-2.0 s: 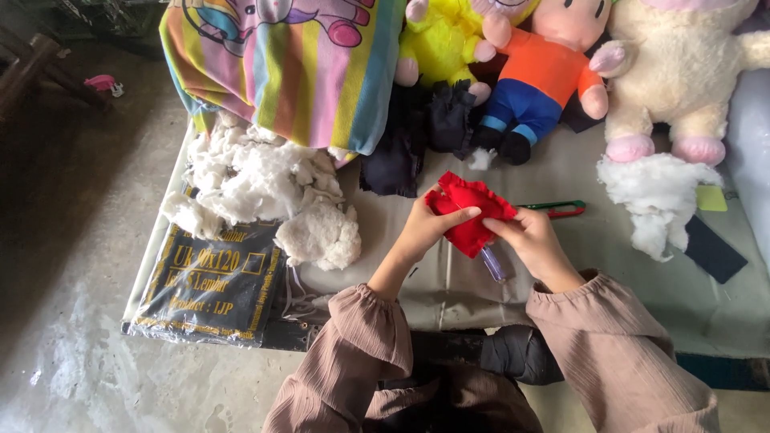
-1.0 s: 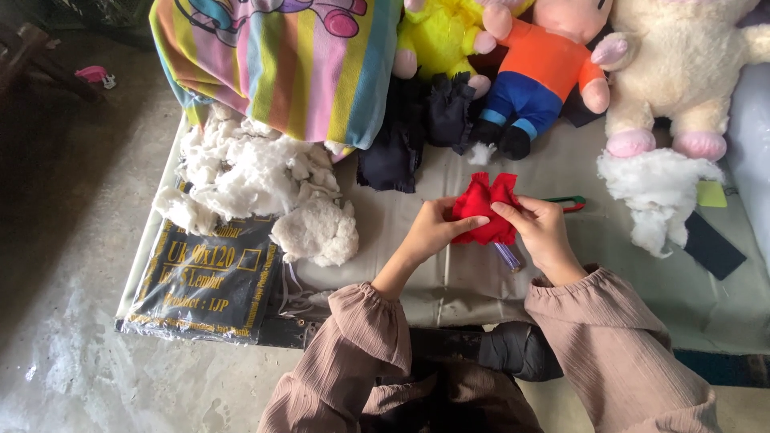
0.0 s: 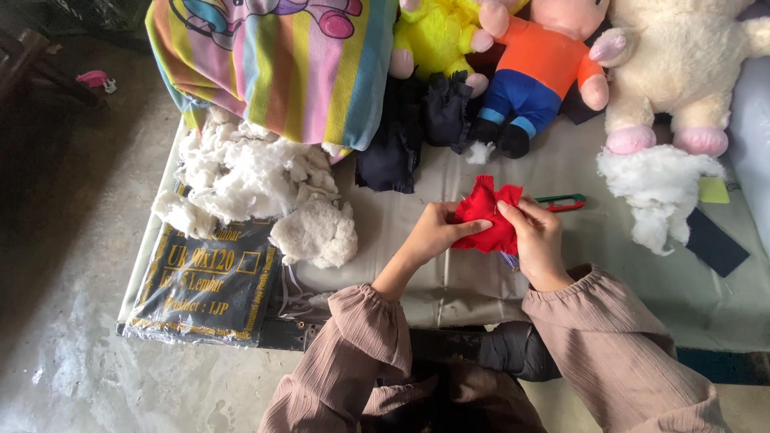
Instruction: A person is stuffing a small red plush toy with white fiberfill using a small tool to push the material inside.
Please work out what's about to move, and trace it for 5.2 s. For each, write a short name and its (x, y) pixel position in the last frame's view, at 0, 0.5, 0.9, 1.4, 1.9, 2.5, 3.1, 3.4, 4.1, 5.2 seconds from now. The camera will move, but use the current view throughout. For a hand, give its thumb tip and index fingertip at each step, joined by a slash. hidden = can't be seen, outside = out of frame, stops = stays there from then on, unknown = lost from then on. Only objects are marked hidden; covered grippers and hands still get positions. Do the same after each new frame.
small red plush toy: (488, 216) (489, 212) (488, 205) (485, 191) (488, 188) (464, 185) (459, 179) stops
small clump of white fiberfill: (657, 190) (657, 190) (657, 190) (657, 190) (657, 190) (657, 190) (643, 161) (589, 145) (550, 167) (559, 161)
left hand: (499, 226)/(486, 226) (497, 230)/(486, 219) (486, 226)/(479, 219) (481, 214)/(473, 206) (481, 209)/(474, 201) (473, 207)/(459, 198) (466, 201)/(452, 201) (464, 200)/(451, 198) stops
right hand: (495, 205)/(498, 205) (495, 194)/(498, 197) (500, 195)/(503, 203) (482, 217)/(490, 210) (486, 214)/(496, 214) (494, 206)/(495, 191) (670, 176)/(646, 153) (604, 168)/(577, 159) (555, 179)/(564, 164) (517, 193)/(517, 191)

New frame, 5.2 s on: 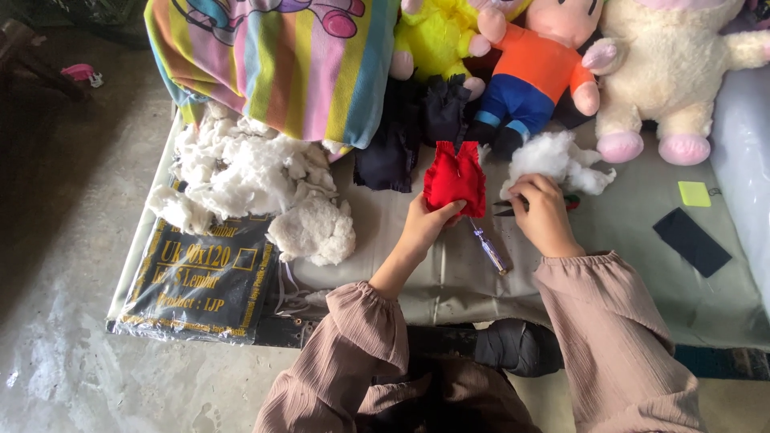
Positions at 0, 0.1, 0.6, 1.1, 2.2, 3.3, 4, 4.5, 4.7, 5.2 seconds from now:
small red plush toy: (455, 180) (455, 181) (455, 180) (456, 180) (453, 178) (451, 179) (451, 178) (436, 185) (426, 181) (426, 181)
small clump of white fiberfill: (553, 164) (554, 164) (555, 163) (556, 163) (556, 159) (558, 161) (558, 153) (543, 161) (523, 173) (493, 178)
left hand: (464, 202)/(452, 196) (465, 201)/(453, 195) (465, 202)/(452, 196) (466, 201)/(452, 197) (465, 200)/(451, 196) (463, 199)/(449, 196) (464, 199)/(449, 194) (450, 204)/(414, 156) (481, 221)/(480, 186) (486, 226)/(481, 215)
right hand: (512, 195)/(511, 192) (513, 194)/(513, 192) (500, 204)/(512, 186) (513, 199)/(514, 193) (529, 183)/(524, 172) (542, 205)/(542, 198) (535, 210)/(538, 183) (529, 190)/(523, 179) (503, 217)/(499, 202) (500, 208)/(499, 196)

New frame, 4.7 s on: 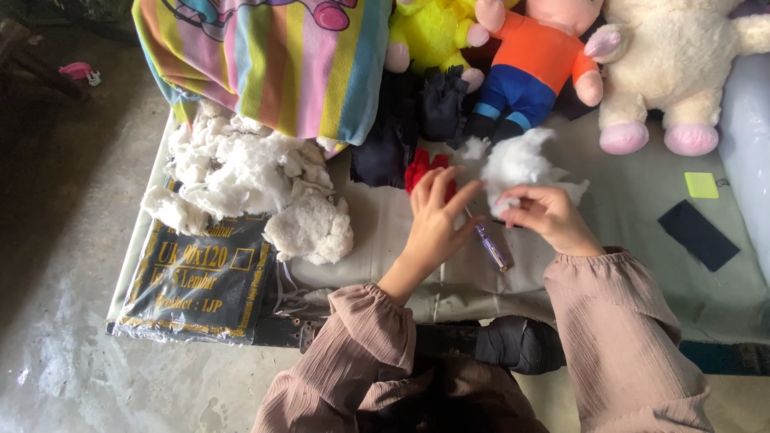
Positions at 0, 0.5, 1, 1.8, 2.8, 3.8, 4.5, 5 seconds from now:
small red plush toy: (425, 172) (425, 172) (425, 172) (427, 185) (452, 187) (485, 229) stops
small clump of white fiberfill: (523, 168) (493, 174) (491, 174) (503, 188) (559, 155) stops
left hand: (481, 218)/(480, 182) (486, 223)/(481, 212) (487, 222)/(480, 211) (444, 186)/(448, 163) (451, 192)/(437, 158) (495, 221)/(486, 216) (486, 211)/(482, 195) (480, 209)/(484, 197)
right hand: (503, 214)/(500, 198) (500, 204)/(499, 192) (509, 192)/(501, 188) (476, 228)/(456, 227) (520, 204)/(497, 199) (493, 208)/(487, 207) (538, 192)/(537, 199) (497, 203)/(496, 201)

